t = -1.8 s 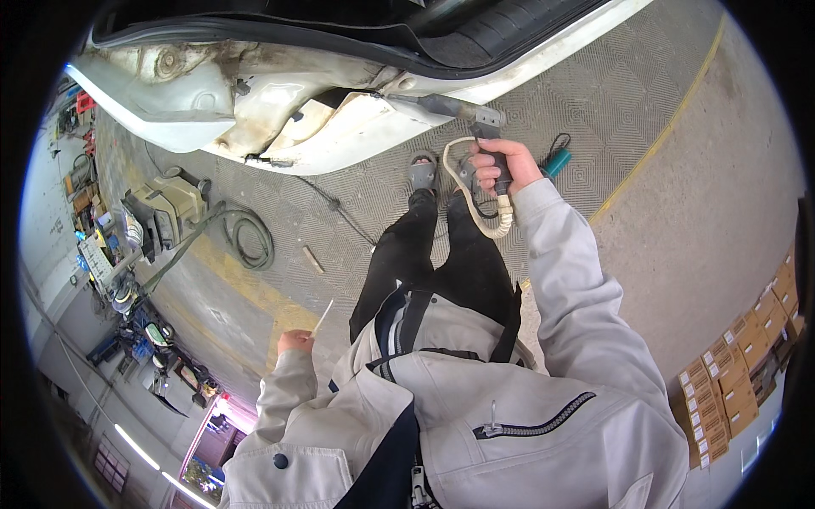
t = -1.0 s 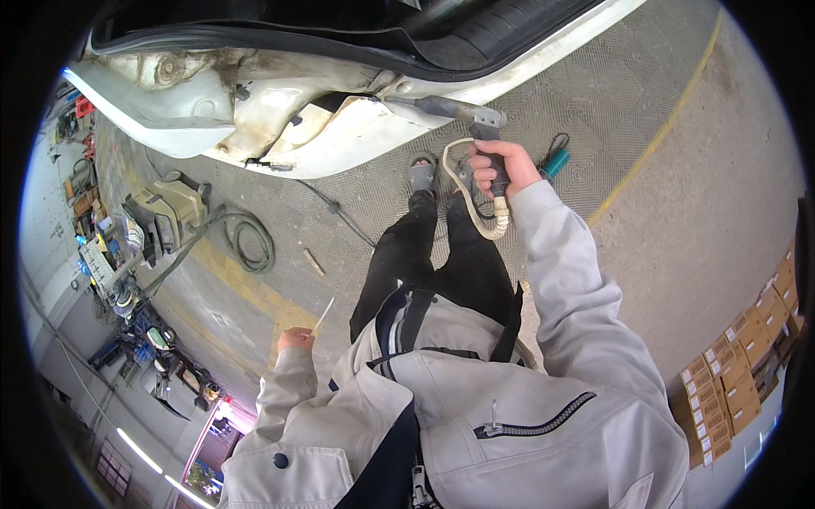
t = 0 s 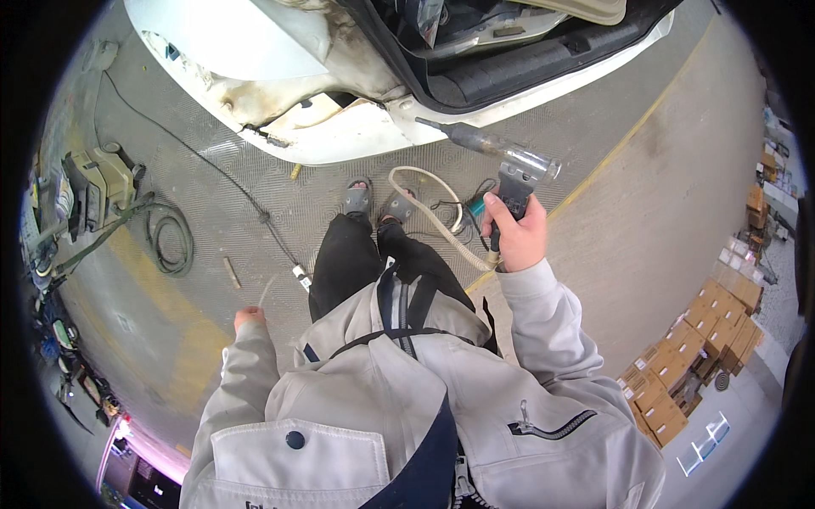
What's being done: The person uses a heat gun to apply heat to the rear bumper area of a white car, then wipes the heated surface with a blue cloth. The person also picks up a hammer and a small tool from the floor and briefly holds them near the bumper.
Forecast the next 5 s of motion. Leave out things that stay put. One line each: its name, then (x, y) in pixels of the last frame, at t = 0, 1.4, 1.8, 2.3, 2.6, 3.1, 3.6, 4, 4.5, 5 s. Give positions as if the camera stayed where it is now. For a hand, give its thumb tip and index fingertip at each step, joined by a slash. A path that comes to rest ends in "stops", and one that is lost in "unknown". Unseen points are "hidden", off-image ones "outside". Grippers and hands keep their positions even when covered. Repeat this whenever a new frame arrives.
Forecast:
hot air welding gun with hose: (514, 171) (454, 150) (451, 148) (450, 148) (451, 151) (447, 146) (434, 138) (431, 134) (441, 137) (479, 154)
white plastic welding rod: (265, 293) (268, 308) (265, 307) (265, 307) (265, 308) (264, 306) (263, 308) (263, 310) (263, 310) (275, 293)
left hand: (260, 310)/(258, 312) (267, 338)/(264, 335) (263, 338)/(259, 335) (263, 340)/(259, 334) (263, 341)/(260, 336) (261, 339)/(257, 335) (261, 341)/(257, 336) (262, 341)/(257, 337) (260, 342)/(257, 336) (272, 325)/(269, 320)
right hand: (489, 197)/(492, 198) (456, 166)/(453, 177) (451, 162)/(449, 172) (450, 162)/(449, 172) (452, 166)/(451, 175) (448, 161)/(446, 170) (436, 154)/(434, 165) (434, 149)/(432, 161) (443, 154)/(441, 165) (457, 170)/(458, 183)

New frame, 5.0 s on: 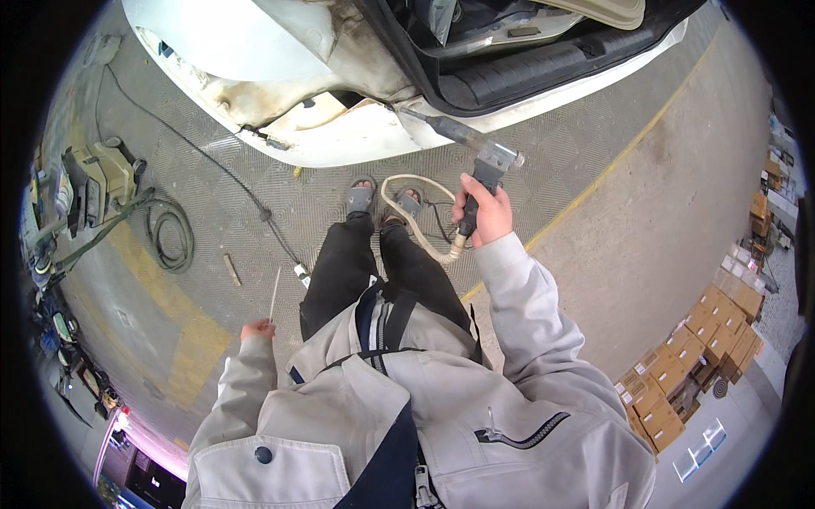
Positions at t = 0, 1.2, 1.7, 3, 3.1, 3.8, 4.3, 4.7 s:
hot air welding gun with hose: (489, 160) (483, 156) (485, 155) (477, 153) (477, 154) (494, 141) (469, 111) (459, 106)
white plastic welding rod: (274, 294) (270, 300) (269, 301) (269, 300) (270, 300) (279, 293) (293, 295) (293, 299)
left hand: (271, 326)/(267, 321) (269, 333)/(265, 328) (268, 335)/(263, 330) (268, 335)/(264, 329) (269, 335)/(266, 329) (276, 326)/(273, 320) (294, 321)/(289, 316) (295, 325)/(291, 320)
right hand: (465, 177)/(466, 190) (461, 171)/(462, 181) (463, 170)/(464, 181) (455, 172)/(459, 184) (454, 174)/(458, 185) (468, 169)/(474, 177) (461, 153)/(479, 145) (454, 147)/(472, 138)

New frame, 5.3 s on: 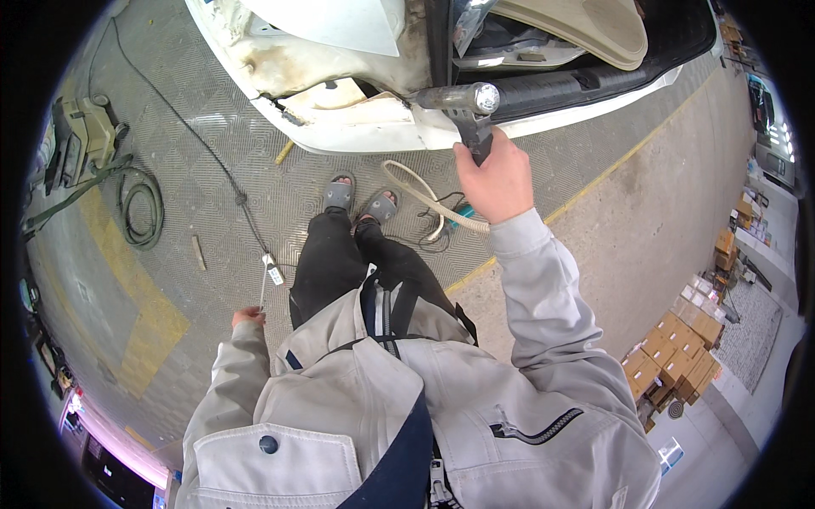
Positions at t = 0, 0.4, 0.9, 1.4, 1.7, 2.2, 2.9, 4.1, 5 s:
hot air welding gun with hose: (467, 109) (459, 106) (497, 134) (478, 175) (468, 181) (471, 171) (470, 162) stops
white plastic welding rod: (264, 286) (264, 287) (264, 287) (249, 303) (239, 309) (234, 302) stops
left hand: (262, 314)/(258, 309) (261, 315)/(256, 308) (263, 314)/(258, 310) (243, 335)/(239, 330) (236, 335)/(233, 337) stops
right hand: (461, 147)/(478, 139) (456, 145)/(475, 135) (475, 166)/(482, 168) (460, 192)/(453, 205) (449, 200)/(445, 214) (448, 186)/(445, 193) (446, 177)/(444, 186) stops

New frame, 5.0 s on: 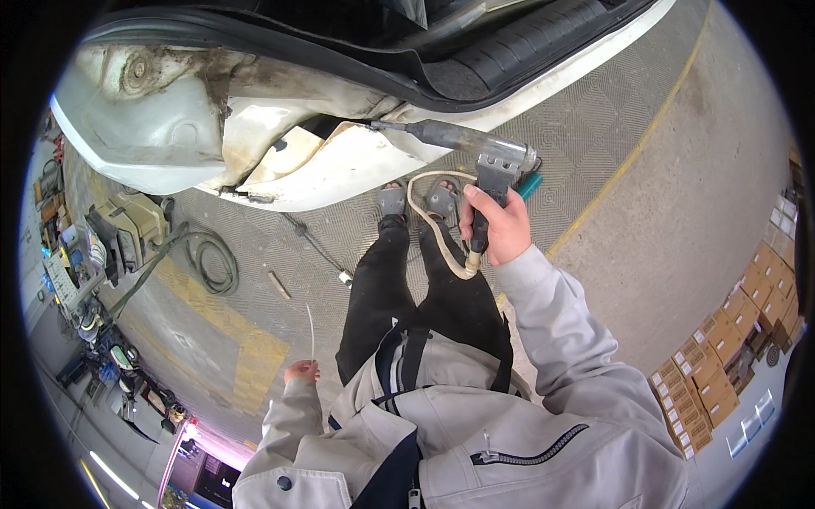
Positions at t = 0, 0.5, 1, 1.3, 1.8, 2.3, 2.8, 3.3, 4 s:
hot air welding gun with hose: (497, 159) (504, 162) (486, 167) (479, 152) (474, 147) stops
right hand: (471, 188)/(472, 201) (478, 190)/(480, 205) (471, 202)/(472, 214) (481, 175)/(475, 191) (476, 170)/(471, 185) (475, 168)/(472, 182) stops

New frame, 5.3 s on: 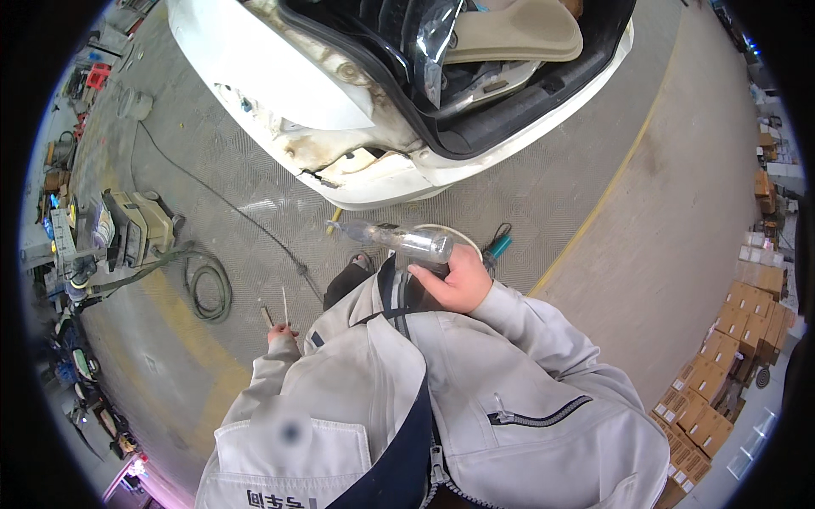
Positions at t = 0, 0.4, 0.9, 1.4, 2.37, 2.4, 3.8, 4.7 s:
hot air welding gun with hose: (420, 248) (411, 225) (403, 252) (397, 265) (637, 487) (637, 491) (655, 373) (690, 271)
white plastic welding rod: (285, 305) (271, 253) (260, 216) (257, 211) (371, 210) (376, 211) (604, 89) (591, 80)
left hand: (287, 326)/(289, 324) (269, 283)/(271, 285) (251, 257)/(254, 254) (245, 247)/(251, 244) (336, 231)/(339, 233) (345, 228)/(347, 231) (592, 92)/(588, 95) (587, 86)/(586, 88)
right hand: (416, 270)/(416, 249) (392, 254)/(406, 246) (380, 277)/(389, 277) (371, 287)/(379, 286) (647, 463)/(640, 461) (649, 472)/(641, 470) (653, 363)/(648, 359) (681, 264)/(679, 264)

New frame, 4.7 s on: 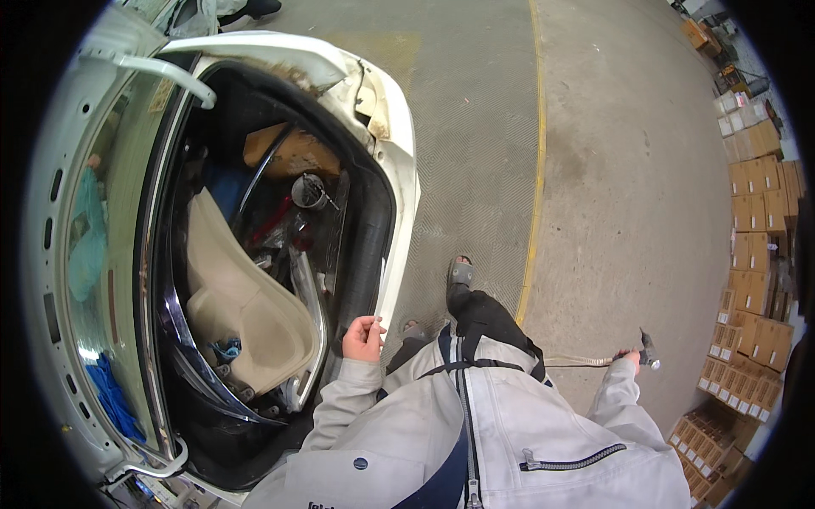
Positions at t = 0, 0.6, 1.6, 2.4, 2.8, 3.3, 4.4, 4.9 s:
hot air welding gun with hose: (647, 354) (648, 312) (609, 288) (558, 418) (493, 477) (328, 508) (292, 482) (295, 482)
white plastic welding rod: (383, 290) (342, 394) outside (279, 497) (270, 491) stops
left hand: (375, 323)/(379, 321) (350, 425)/(352, 425) outside (286, 508)/(286, 506) (271, 500)/(270, 498) stops
right hand: (635, 347)/(630, 353) (630, 307)/(624, 315) (592, 299)/(589, 306) (544, 414)/(543, 422) (477, 474)/(480, 474) outside (301, 494)/(304, 490) (302, 494)/(306, 490)

